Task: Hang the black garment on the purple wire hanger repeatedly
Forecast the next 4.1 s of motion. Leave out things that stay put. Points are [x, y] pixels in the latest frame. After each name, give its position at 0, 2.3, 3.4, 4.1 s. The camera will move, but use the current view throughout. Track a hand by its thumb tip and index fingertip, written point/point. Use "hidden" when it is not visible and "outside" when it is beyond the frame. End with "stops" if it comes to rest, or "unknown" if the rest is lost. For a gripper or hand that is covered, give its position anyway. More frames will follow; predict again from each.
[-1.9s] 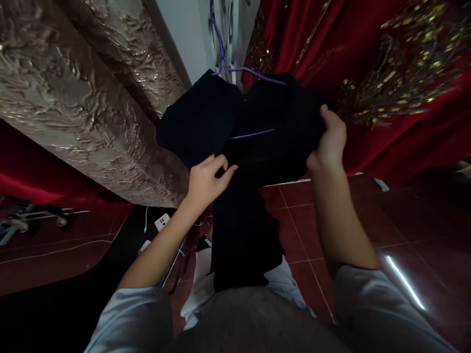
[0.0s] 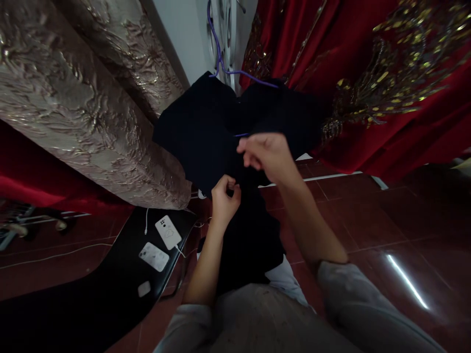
black garment: [235, 167] [252, 178] [248, 210] [237, 191]
left hand: [238, 185]/[237, 187] [176, 137]/[178, 148] unknown
right hand: [237, 135]/[238, 150] [222, 159]/[227, 167] [247, 164]/[250, 157] [261, 123]/[279, 135]

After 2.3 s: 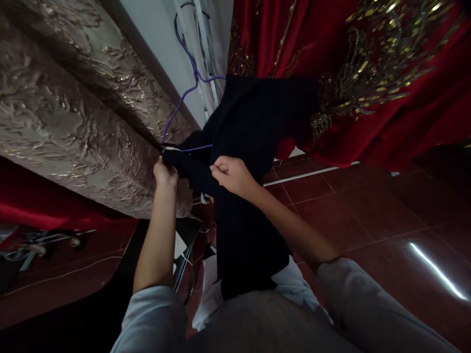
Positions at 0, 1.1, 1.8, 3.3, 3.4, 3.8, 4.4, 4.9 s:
black garment: [247, 181] [237, 219] [231, 197] [242, 169] [244, 166] [238, 196] [226, 219] [220, 217]
purple wire hanger: [199, 81] [199, 81] [199, 81] [202, 83] [202, 78] [155, 112] [177, 173] [172, 164]
right hand: [212, 167]/[218, 174] [232, 172]/[235, 165] [248, 127]/[267, 137] unknown

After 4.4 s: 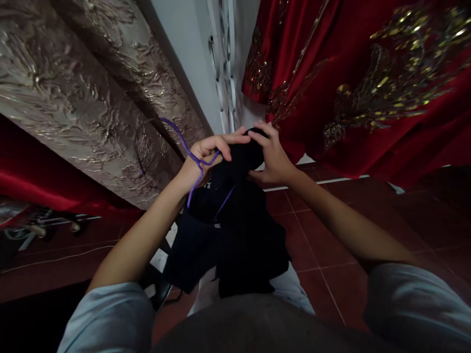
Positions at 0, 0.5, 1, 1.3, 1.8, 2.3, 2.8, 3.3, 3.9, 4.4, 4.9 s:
black garment: [235, 216] [229, 213] [237, 162] [234, 157] [239, 167] [240, 173] [238, 175] [241, 174] [241, 172] [239, 171] [245, 172]
purple wire hanger: [201, 165] [193, 157] [259, 63] [236, 49] [235, 66] [238, 84] stops
left hand: [234, 155]/[229, 164] [227, 152]/[217, 156] [174, 141]/[200, 151] [203, 155]/[197, 146] [206, 157]/[197, 147] [219, 185]/[206, 174] [220, 195]/[212, 182] [242, 199]/[242, 209] [240, 200]/[237, 193] [243, 193]/[238, 192] [243, 168]/[229, 145]
right hand: [245, 172]/[244, 133] [241, 188]/[242, 145] [280, 124]/[302, 85] [271, 119]/[287, 66] [283, 122]/[286, 71] [253, 152]/[259, 144] [237, 193]/[244, 203] [242, 195]/[248, 199] [243, 197]/[247, 205] [245, 162]/[247, 176] [246, 104]/[245, 124]

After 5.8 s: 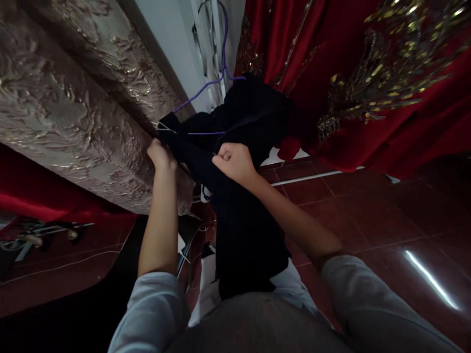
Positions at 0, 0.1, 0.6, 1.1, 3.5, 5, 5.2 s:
black garment: [239, 186] [244, 189] [242, 207] [244, 230] [247, 163] [233, 167] [236, 143]
purple wire hanger: [224, 78] [224, 78] [224, 78] [224, 78] [220, 75] [173, 77] [188, 27]
right hand: [218, 158]/[224, 164] [219, 161]/[225, 166] [254, 181]/[257, 179] [237, 176]/[237, 182] [343, 58]/[300, 100] [295, 43]/[290, 64] [309, 46]/[300, 63]

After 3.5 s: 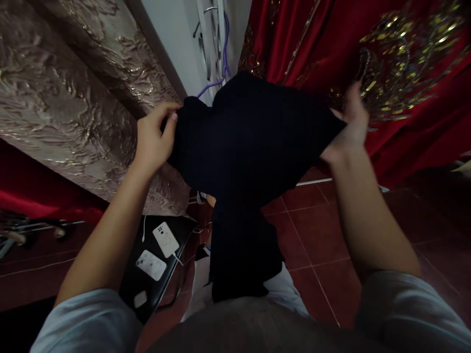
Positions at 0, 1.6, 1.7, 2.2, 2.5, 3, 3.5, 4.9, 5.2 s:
black garment: [247, 167] [233, 170] [236, 146] [235, 174] [234, 171] [233, 173] [233, 172] [245, 176] [236, 183]
purple wire hanger: [224, 80] [176, 79] [192, 35] [208, 87] stops
left hand: [180, 113]/[181, 107] [164, 146]/[157, 123] [203, 163]/[207, 136] [225, 186]/[218, 189] [224, 189]/[204, 174] [226, 198]/[220, 186] [232, 199]/[230, 201] unknown
right hand: [341, 73]/[299, 109] [297, 55]/[291, 74] [309, 59]/[300, 75] [314, 126]/[322, 123] [231, 189]/[232, 194] [234, 190]/[232, 206] [226, 197]/[225, 202] [215, 164]/[221, 173] [250, 180]/[249, 186]

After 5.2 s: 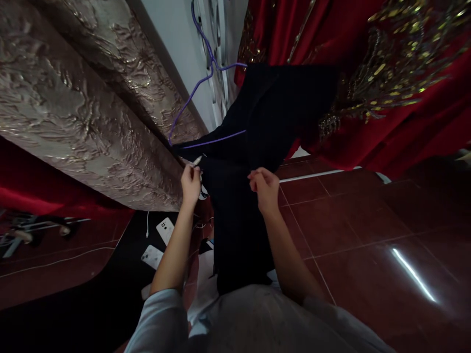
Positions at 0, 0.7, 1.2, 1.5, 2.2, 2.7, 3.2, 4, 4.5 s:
black garment: [239, 176] [244, 224] [236, 205] [235, 193] [244, 167] [245, 163] [256, 155] [227, 205] [235, 201]
purple wire hanger: [216, 70] [216, 70] [216, 70] [216, 70] [208, 67] [215, 71] [215, 51] [168, 118] [164, 138]
left hand: [203, 168]/[203, 171] [238, 178]/[243, 177] [176, 174]/[175, 180] [154, 136]/[160, 133] [171, 105]/[167, 98] [176, 99]/[173, 108] [202, 97]/[201, 63] [175, 129]/[170, 131] [171, 148]/[170, 140]
right hand: [253, 172]/[252, 179] [233, 173]/[236, 175] [236, 134]/[234, 136] [249, 129]/[258, 140] [304, 90]/[303, 96] [309, 79]/[287, 95] [358, 37]/[338, 55] [229, 224]/[204, 191] [262, 140]/[257, 149]

